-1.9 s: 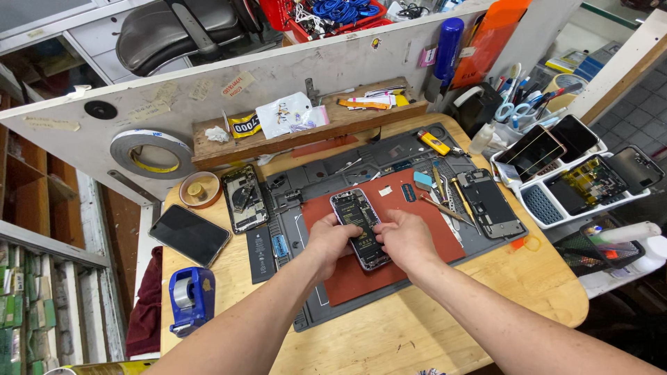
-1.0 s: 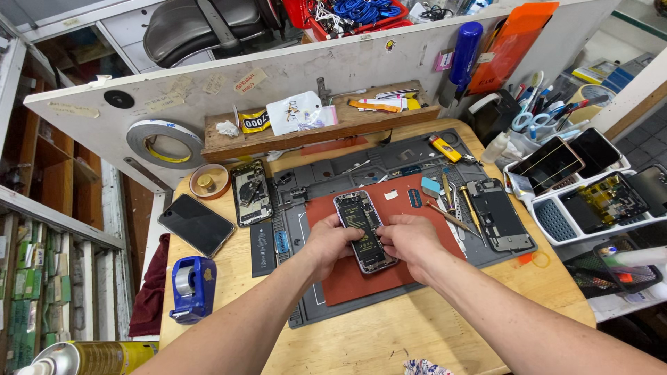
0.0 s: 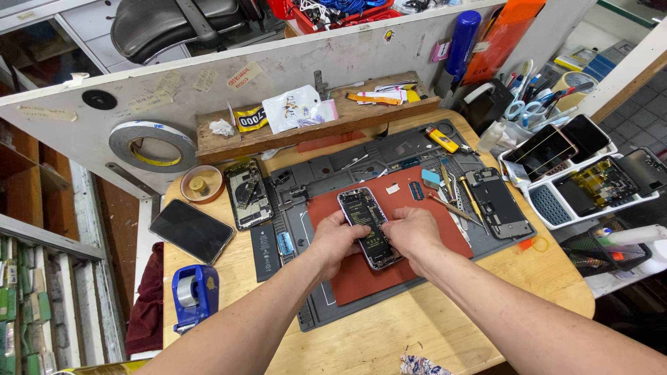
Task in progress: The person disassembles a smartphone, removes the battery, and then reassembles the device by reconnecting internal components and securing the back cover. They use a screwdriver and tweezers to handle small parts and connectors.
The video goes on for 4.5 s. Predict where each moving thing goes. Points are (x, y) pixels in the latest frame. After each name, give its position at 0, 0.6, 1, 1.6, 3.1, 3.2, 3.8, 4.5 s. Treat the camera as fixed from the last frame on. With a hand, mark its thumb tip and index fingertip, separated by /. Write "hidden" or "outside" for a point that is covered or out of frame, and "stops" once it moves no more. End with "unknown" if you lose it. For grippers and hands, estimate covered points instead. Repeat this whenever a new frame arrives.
opened smartphone with exposed battery: (370, 228) (378, 236) stops
small silver metal plate: (393, 189) (393, 189) (396, 189) (379, 199) (376, 210) (378, 210) (381, 209) (376, 200)
left hand: (366, 228)/(367, 218) (368, 235)/(371, 231) (367, 237)/(348, 217) (371, 194)/(374, 201) (370, 208)/(372, 208) (369, 209)/(372, 209) (375, 214)/(374, 212) (360, 186)/(360, 182)
right hand: (385, 227)/(388, 217) (411, 197)/(411, 184) (398, 191)/(398, 184) (384, 200)/(386, 192) (384, 213)/(382, 207) (386, 210)/(384, 206) (385, 208)/(381, 202) (378, 202)/(383, 203)

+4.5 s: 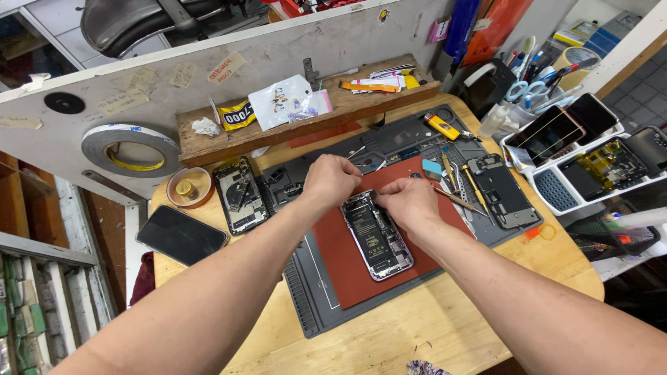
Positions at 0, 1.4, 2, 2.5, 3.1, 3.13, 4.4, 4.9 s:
copper precision screwdriver: (460, 202) (460, 202) (460, 202) (460, 202) (451, 198) (452, 198) (439, 174) (425, 177)
left hand: (357, 181)/(357, 177) (358, 213)/(364, 211) (367, 230)/(371, 201) (374, 224)/(373, 196) (372, 223)/(368, 203) (372, 222)/(369, 205) (365, 207)/(368, 205) (398, 201)/(388, 197)
right hand: (376, 198)/(381, 198) (374, 199)/(381, 201) (376, 201)/(382, 206) (376, 200)/(384, 207) (451, 201)/(447, 192) (451, 201)/(448, 194) (429, 174)/(459, 150) (422, 169)/(443, 154)

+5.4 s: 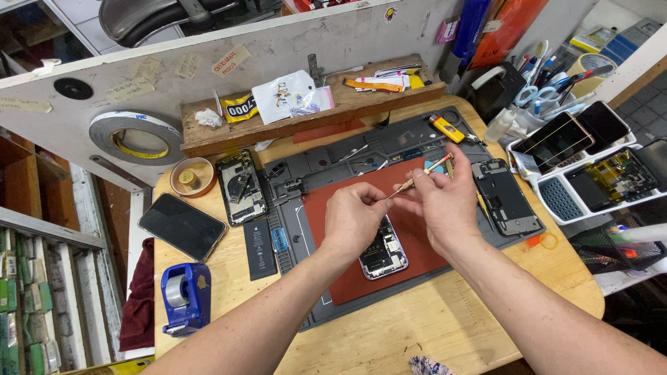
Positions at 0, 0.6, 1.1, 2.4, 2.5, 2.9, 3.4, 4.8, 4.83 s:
copper precision screwdriver: (421, 176) (431, 170) (425, 172) (422, 174) (423, 174) (394, 160) (382, 167) stops
left hand: (390, 203)/(384, 205) (396, 209)/(389, 212) (397, 208)/(389, 212) (396, 207)/(385, 208) (389, 211)/(378, 209) (385, 221)/(371, 207) (384, 221)/(368, 212) stops
right hand: (417, 173)/(446, 146) (425, 169)/(465, 136) (418, 171)/(452, 136) (417, 173)/(449, 139) (418, 173)/(450, 139) (387, 163)/(406, 128) (378, 172)/(384, 138) stops

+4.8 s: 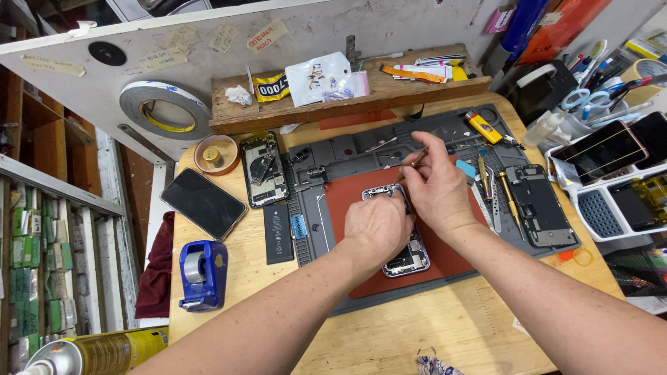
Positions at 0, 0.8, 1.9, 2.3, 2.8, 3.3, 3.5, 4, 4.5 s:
copper precision screwdriver: (413, 165) (413, 165) (383, 169) (388, 168) (420, 154) (472, 173) (475, 176) (449, 173) (445, 175)
left hand: (410, 219)/(393, 209) (408, 220)/(393, 214) (407, 217)/(393, 225) (405, 219)/(395, 218) (406, 220)/(394, 216) (412, 219)/(402, 197) (413, 210)/(404, 197) (413, 206)/(403, 201) (409, 202)/(403, 202)
right hand: (405, 171)/(416, 136) (406, 170)/(416, 136) (384, 178)/(376, 155) (384, 174)/(378, 152) (423, 156)/(430, 123) (470, 168)/(489, 148) (476, 169)/(500, 149) (457, 166)/(476, 141) (450, 168)/(470, 141)

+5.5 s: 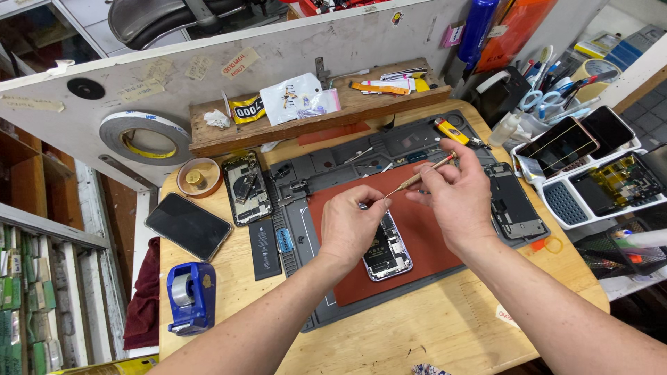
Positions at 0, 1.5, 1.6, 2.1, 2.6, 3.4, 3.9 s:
left hand: (387, 201)/(381, 204) (387, 200)/(381, 203) (387, 199)/(381, 202) (389, 202)/(382, 203) (379, 226)/(367, 211) (369, 205)/(375, 191) (369, 201)/(380, 195)
right hand: (425, 169)/(440, 142) (425, 167)/(442, 144) (424, 168)/(442, 144) (424, 170)/(441, 147) (416, 176)/(428, 144) (411, 182)/(418, 152) (411, 185)/(420, 156)

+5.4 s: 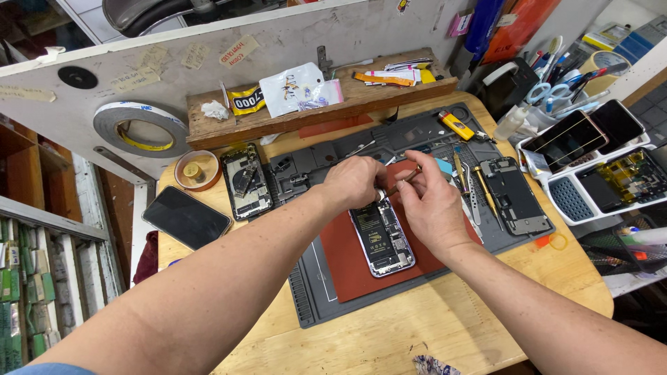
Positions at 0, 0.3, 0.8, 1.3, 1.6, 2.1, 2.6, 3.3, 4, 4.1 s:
opened smartphone with exposed battery: (380, 232) (380, 232) (380, 232) (380, 232) (380, 232) (380, 232) (380, 232) (386, 220) (368, 216) (368, 219)
copper precision screwdriver: (404, 179) (398, 179) (377, 183) (378, 182) (383, 182) (398, 171) (408, 218) (406, 195) (426, 195) (430, 197)
left hand: (376, 198)/(382, 189) (377, 198)/(382, 188) (377, 198)/(382, 187) (378, 198)/(384, 185) (379, 198)/(386, 184) (375, 182)/(381, 171) (357, 226)/(363, 231) (373, 214)/(376, 210) (357, 226)/(365, 224) (354, 226)/(365, 227)
right hand: (403, 184)/(409, 155) (395, 186)/(400, 159) (378, 193)/(371, 166) (380, 187)/(377, 160) (386, 182)/(376, 160) (401, 182)/(403, 146) (400, 223)/(402, 225) (393, 204)/(399, 210) (428, 204)/(428, 193) (430, 206)/(430, 197)

